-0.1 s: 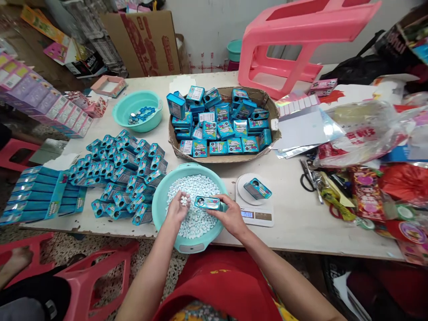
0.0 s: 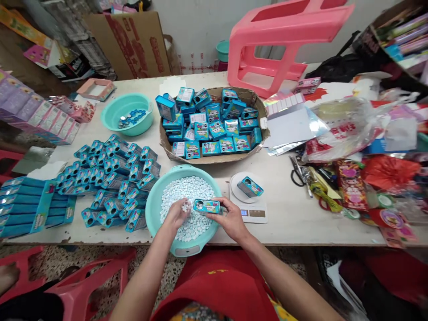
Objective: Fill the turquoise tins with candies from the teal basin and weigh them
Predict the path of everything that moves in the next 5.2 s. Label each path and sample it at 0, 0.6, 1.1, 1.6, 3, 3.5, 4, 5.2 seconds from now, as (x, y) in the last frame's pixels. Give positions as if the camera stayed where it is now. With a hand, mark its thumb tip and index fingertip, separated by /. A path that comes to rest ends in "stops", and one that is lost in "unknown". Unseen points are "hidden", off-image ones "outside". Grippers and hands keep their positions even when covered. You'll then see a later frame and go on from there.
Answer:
turquoise candy tin: (250, 187) (250, 187) (250, 187) (250, 187) (141, 188) (108, 204) (76, 220) (76, 220)
turquoise candy tin: (207, 207) (282, 216) (290, 213) (293, 214) (253, 188) (250, 185) (250, 185) (203, 212)
left hand: (188, 198)/(187, 200) (250, 181)/(254, 182) (253, 181)/(260, 179) (235, 168)/(231, 167) (126, 204)/(126, 202) unknown
right hand: (208, 215)/(212, 203) (291, 221)/(295, 213) (303, 216)/(307, 209) (304, 217)/(308, 210) (248, 192)/(260, 183) (277, 205)/(285, 202) (273, 203)/(276, 201) (196, 215)/(193, 204)

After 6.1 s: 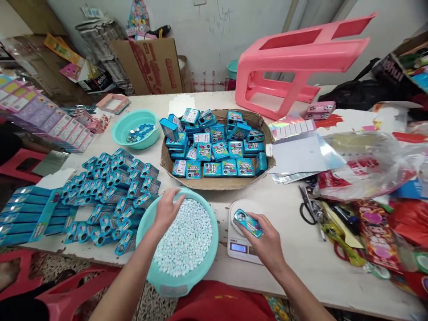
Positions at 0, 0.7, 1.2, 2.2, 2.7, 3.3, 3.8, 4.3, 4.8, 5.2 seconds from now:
turquoise candy tin: (248, 224) (254, 219) stops
turquoise candy tin: (193, 169) (205, 184) (212, 260) (195, 235) (183, 240) (183, 235) (186, 238) (199, 237) (200, 232) (188, 242)
left hand: (185, 196)/(183, 191) (195, 186)/(190, 179) (195, 258)/(203, 257) (172, 225)/(174, 228) (148, 224)/(153, 226) (146, 226)/(154, 230) (151, 231)/(158, 234) (172, 236)/(169, 232) (181, 231)/(180, 234) (154, 227)/(161, 230)
right hand: (243, 226)/(246, 216) (238, 224)/(247, 208) (201, 291)/(199, 247) (186, 248)/(190, 238) (172, 254)/(173, 243) (170, 252)/(172, 243) (171, 256)/(174, 246) (185, 258)/(191, 240) (190, 247)/(194, 233) (180, 256)/(182, 243)

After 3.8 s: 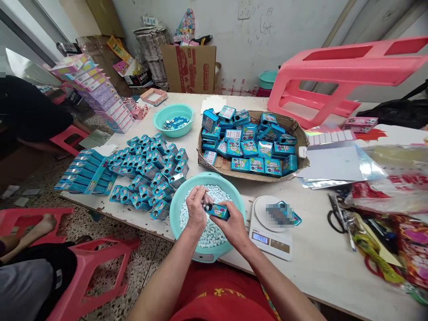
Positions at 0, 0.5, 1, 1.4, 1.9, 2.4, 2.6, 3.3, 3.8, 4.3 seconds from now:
turquoise candy tin: (218, 211) (234, 210) (232, 209) (218, 216) (219, 213) (220, 213) (221, 211) (223, 206) (237, 218) (343, 264)
left hand: (204, 187)/(207, 193) (207, 207)/(202, 204) (212, 206)/(211, 209) (200, 190)/(203, 195) (203, 186)/(207, 191) (203, 183)/(207, 190) (207, 181)/(208, 190) (206, 180)/(213, 188) (211, 181)/(211, 187) (283, 203)/(281, 204)
right hand: (214, 215)/(217, 208) (230, 216)/(235, 204) (227, 214)/(231, 205) (216, 222)/(218, 212) (214, 220)/(218, 209) (215, 217)/(219, 207) (217, 217)/(220, 207) (219, 213)/(223, 203) (231, 227)/(237, 214) (335, 264)/(341, 259)

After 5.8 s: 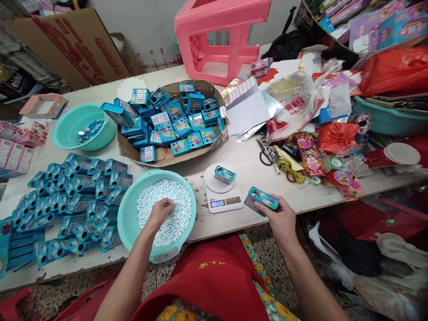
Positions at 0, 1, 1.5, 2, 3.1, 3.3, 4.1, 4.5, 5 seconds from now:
turquoise candy tin: (225, 175) (148, 182) (33, 285) (27, 264) stops
turquoise candy tin: (261, 202) (226, 195) (209, 193) (196, 194) (168, 213) (168, 211) (206, 188) (219, 177) (218, 178)
left hand: (176, 205)/(176, 206) (137, 191)/(129, 183) (25, 282)/(23, 279) (106, 231)/(109, 225) (119, 203)/(132, 213) (122, 200)/(135, 210) (159, 197)/(151, 194) (183, 202)/(181, 199) (179, 206)/(179, 204)

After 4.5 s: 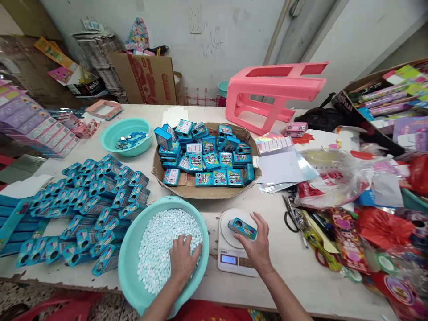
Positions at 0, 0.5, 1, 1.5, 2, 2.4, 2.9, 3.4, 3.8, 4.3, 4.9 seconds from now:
turquoise candy tin: (211, 161) (209, 160) (205, 228) (183, 249) (183, 249) (180, 249) (178, 248) (182, 236) (185, 238) (174, 252) (176, 250)
left hand: (197, 243)/(195, 237) (190, 246)/(191, 242) (163, 239)/(164, 241) (153, 234)/(156, 239) (156, 230)/(160, 238) (157, 231)/(159, 230) (148, 230)/(154, 228) (194, 271)/(197, 258) (170, 243)/(168, 243) (149, 231)/(151, 233) (150, 227)/(153, 236)
right hand: (238, 228)/(250, 213) (198, 159)/(207, 154) (205, 227)/(194, 219) (179, 264)/(177, 248) (179, 262)/(178, 248) (179, 261)/(178, 247) (177, 262)/(178, 247) (180, 247)/(185, 234) (179, 250)/(184, 237) (167, 263)/(167, 250) (168, 262)/(168, 248)

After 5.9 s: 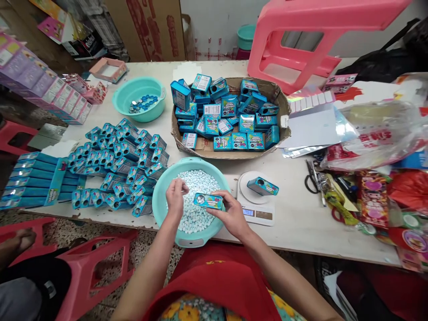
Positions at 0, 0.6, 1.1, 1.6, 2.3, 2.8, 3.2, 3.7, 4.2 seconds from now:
turquoise candy tin: (209, 202) (208, 199) (201, 203) (202, 203) (236, 215) (302, 216) (315, 216) (314, 218) (306, 219)
left hand: (184, 180)/(187, 185) (189, 186)/(189, 191) (183, 180)/(183, 180) (174, 175)/(182, 189) (199, 189)/(195, 192) (255, 179)/(251, 182) (264, 179)/(271, 179) (270, 175)/(267, 172) (224, 186)/(220, 188)
right hand: (207, 207)/(210, 195) (208, 205)/(209, 194) (200, 209)/(200, 198) (199, 209)/(201, 197) (235, 224)/(239, 210) (304, 222)/(307, 214) (317, 221)/(320, 215) (316, 223)/(319, 216) (307, 224)/(312, 217)

